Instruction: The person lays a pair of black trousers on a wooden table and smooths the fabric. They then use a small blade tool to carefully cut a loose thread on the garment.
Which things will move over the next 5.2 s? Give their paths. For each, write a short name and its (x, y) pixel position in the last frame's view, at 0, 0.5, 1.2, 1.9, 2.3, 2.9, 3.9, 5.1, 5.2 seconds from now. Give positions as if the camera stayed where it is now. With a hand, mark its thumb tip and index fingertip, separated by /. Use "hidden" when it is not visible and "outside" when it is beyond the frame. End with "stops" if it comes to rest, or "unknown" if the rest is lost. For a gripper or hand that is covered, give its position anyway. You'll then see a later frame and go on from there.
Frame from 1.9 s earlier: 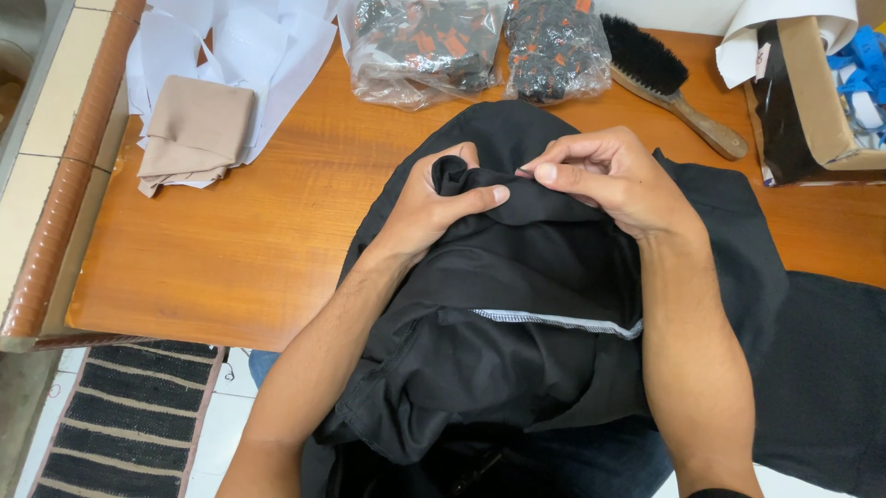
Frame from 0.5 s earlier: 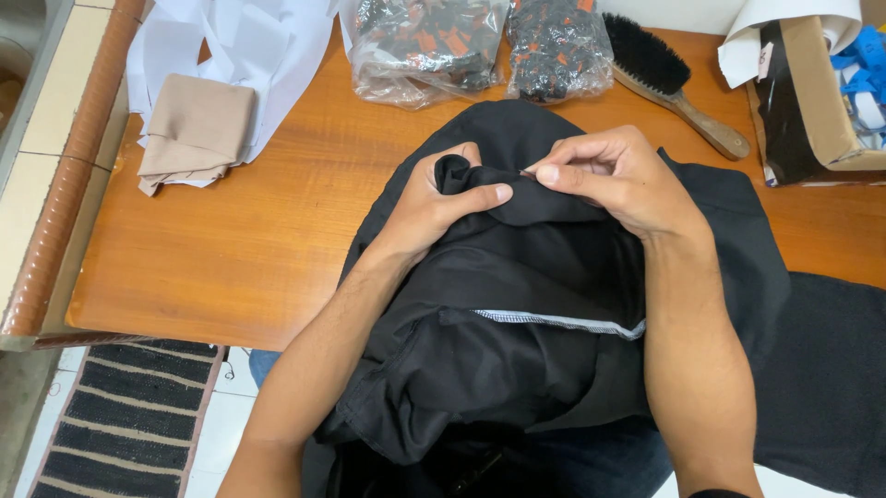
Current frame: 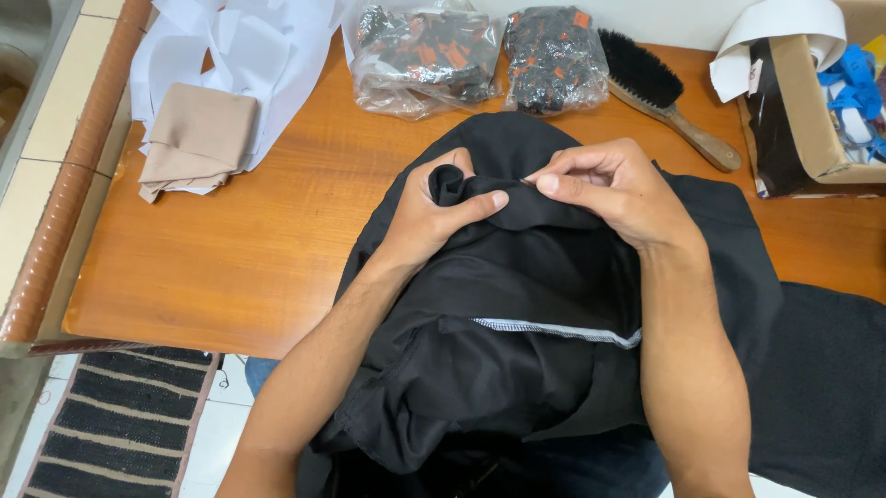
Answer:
small metal thread snips: (527, 183) (529, 184) (527, 187) (525, 189) (524, 188) (522, 186) (524, 187) (572, 179) (562, 184)
left hand: (499, 196)/(466, 198) (497, 197)/(465, 200) (496, 204)/(458, 205) (503, 199)/(455, 198) (510, 200)/(458, 200) (508, 198)/(459, 200) (506, 200)/(458, 198) (500, 196)/(497, 185) (498, 197)/(498, 187)
right hand: (537, 180)/(529, 188) (540, 181)/(527, 180) (538, 187)/(526, 194) (538, 187)/(529, 199) (539, 187)/(530, 200) (535, 187)/(527, 199) (538, 187)/(529, 200) (530, 188)/(534, 159) (524, 194)/(528, 163)

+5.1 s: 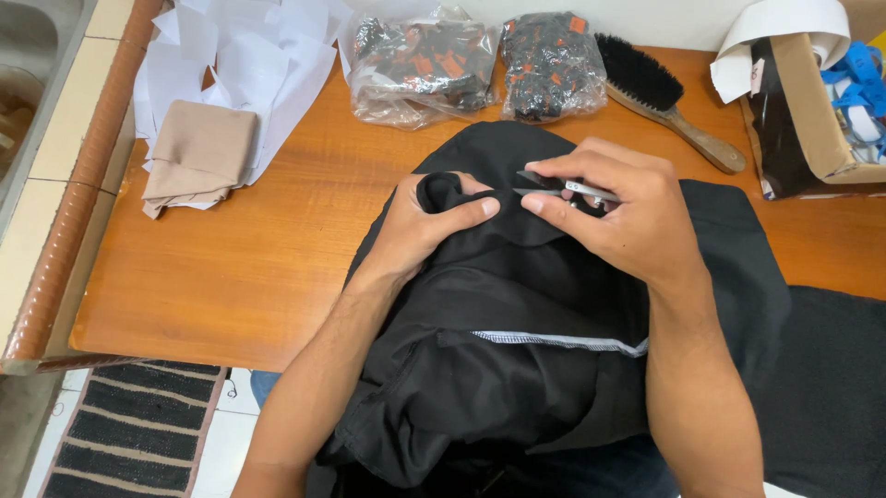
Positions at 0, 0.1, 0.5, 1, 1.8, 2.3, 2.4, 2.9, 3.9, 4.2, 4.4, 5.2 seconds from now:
black trousers: (523, 302) (522, 301) (522, 301) (521, 301) (522, 301) (522, 302) (524, 303) (521, 303) (525, 305) (522, 302) (522, 303) (541, 311)
small metal thread snips: (568, 191) (557, 197) (542, 204) (542, 206) (543, 205) (577, 177) (568, 184) (568, 196) (583, 185) (599, 163) (602, 162) (612, 178)
left hand: (496, 209)/(493, 197) (494, 210)/(494, 199) (498, 218)/(496, 208) (496, 218)/(494, 208) (496, 217)/(494, 206) (496, 210)/(496, 199) (494, 201)/(498, 192) (496, 208)/(499, 198) (469, 189)/(455, 159) (436, 156)/(431, 139) (433, 154)/(429, 139) (552, 211)/(544, 184)
right hand: (525, 201)/(528, 171) (519, 207)/(522, 176) (516, 208)/(511, 188) (515, 205)/(513, 191) (519, 202)/(514, 193) (542, 175)/(542, 155) (537, 205)/(538, 165) (535, 217)/(538, 184) (548, 204)/(555, 174) (564, 184)/(576, 152) (567, 183)/(579, 151) (574, 207)/(581, 165)

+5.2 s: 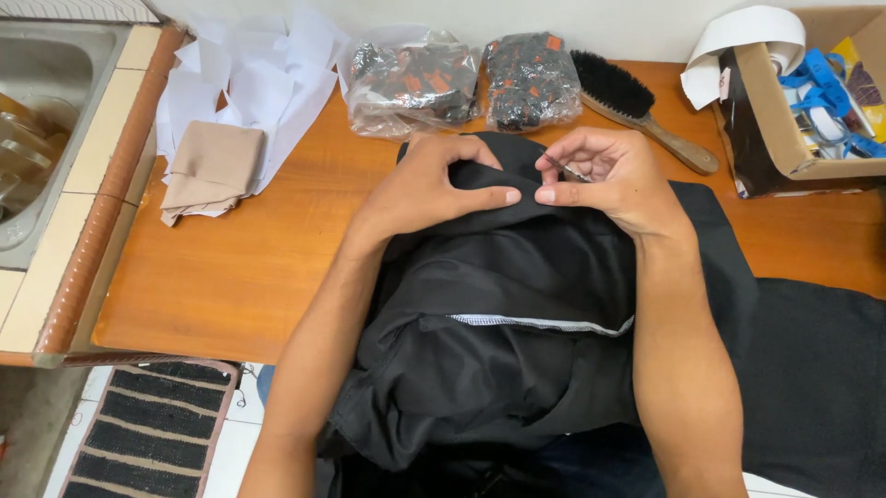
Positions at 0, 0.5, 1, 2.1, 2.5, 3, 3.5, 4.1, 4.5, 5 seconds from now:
small metal thread snips: (570, 172) (512, 181) (507, 187) (506, 192) (507, 192) (511, 191) (509, 192) stops
left hand: (512, 200)/(506, 177) (491, 200)/(491, 186) stops
right hand: (538, 199)/(543, 161) (525, 178)/(513, 181) (515, 188)/(506, 192) (509, 191)/(503, 194) (510, 191)/(504, 195) (520, 191)/(513, 198) (515, 193)/(511, 195) stops

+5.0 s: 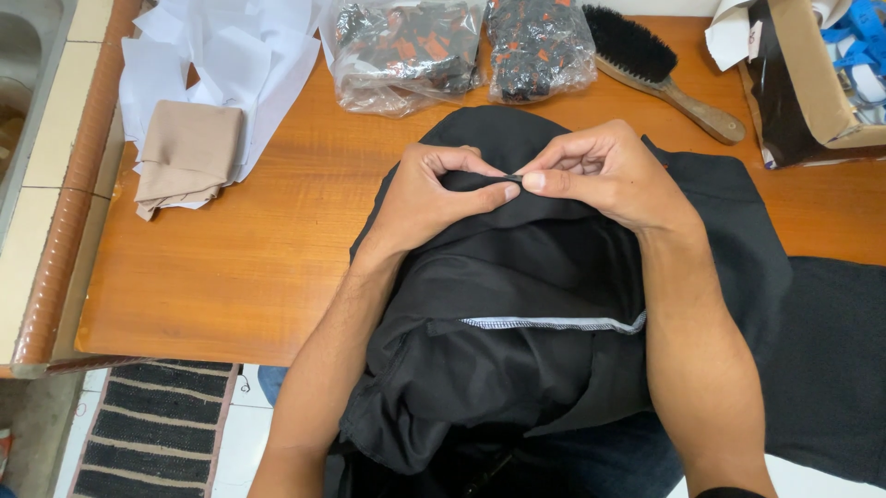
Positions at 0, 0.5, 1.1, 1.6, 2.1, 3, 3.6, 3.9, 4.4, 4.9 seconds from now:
small metal thread snips: (518, 177) (517, 179) (517, 180) (517, 178) (523, 172) (570, 171) (548, 162) (571, 165) (571, 167) (548, 158)
left hand: (511, 192)/(508, 174) (513, 195)/(511, 178) (515, 196)/(512, 179) (515, 195)/(513, 178) (514, 196)/(512, 178) (498, 170)/(493, 143) (498, 184)/(497, 169) (501, 176)/(501, 162) (520, 185)/(520, 168) (519, 173)/(522, 159)
right hand: (528, 181)/(523, 179) (525, 182)/(520, 180) (525, 185)/(520, 181) (527, 182)/(522, 182) (529, 176)/(523, 172) (537, 198)/(537, 171) (542, 173)/(535, 154) (534, 190)/(534, 158) (532, 191)/(536, 167) (545, 172)/(543, 148)

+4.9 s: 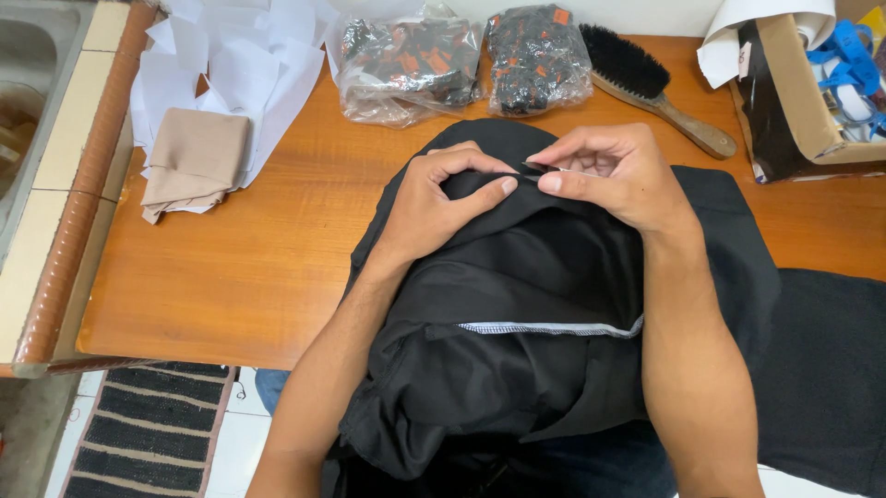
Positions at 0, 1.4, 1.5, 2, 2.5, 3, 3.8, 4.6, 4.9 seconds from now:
small metal thread snips: (544, 169) (529, 177) (533, 176) (528, 182) (521, 184) stops
left hand: (515, 183)/(519, 169) (520, 192)/(521, 182) (520, 192)/(521, 181) (521, 194)/(521, 184) (523, 196)/(523, 184) (525, 199)/(522, 188) (526, 204)/(523, 194) stops
right hand: (540, 182)/(539, 159) (537, 176)/(535, 176) (538, 175)/(536, 174) (537, 185)/(534, 182) (530, 186)/(527, 183) (528, 187)/(525, 182) (523, 191)/(523, 188) (521, 189)/(521, 189) (525, 184)/(525, 189)

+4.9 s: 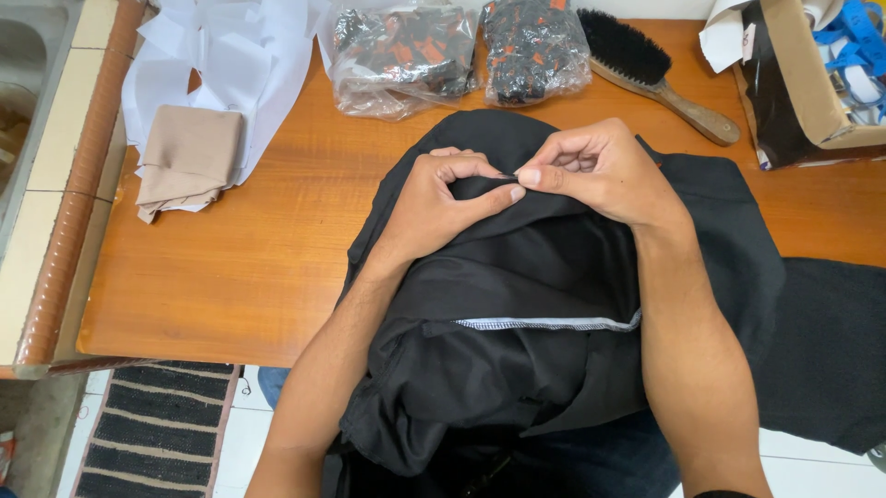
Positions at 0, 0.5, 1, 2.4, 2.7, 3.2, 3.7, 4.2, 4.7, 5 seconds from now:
small metal thread snips: (514, 176) (512, 178) (516, 177) (549, 163) (556, 169) (557, 166) (535, 171) (513, 178) (552, 166) (551, 169)
left hand: (522, 194)/(518, 187) (524, 195)/(518, 189) (522, 194)/(520, 187) (519, 187)/(518, 175) (495, 161)/(498, 159) (473, 168)/(483, 126) (495, 189)/(491, 179) (501, 199)/(496, 188) (497, 186)/(493, 179) (488, 166)/(490, 171)
right hand: (521, 176)/(521, 180) (517, 180)/(520, 183) (524, 181)/(525, 182) (526, 179)/(522, 152) (524, 196)/(524, 160) (530, 197)/(531, 159) (532, 174)/(526, 158) (524, 180)/(520, 174) (512, 191)/(515, 150) (514, 188)/(518, 174)

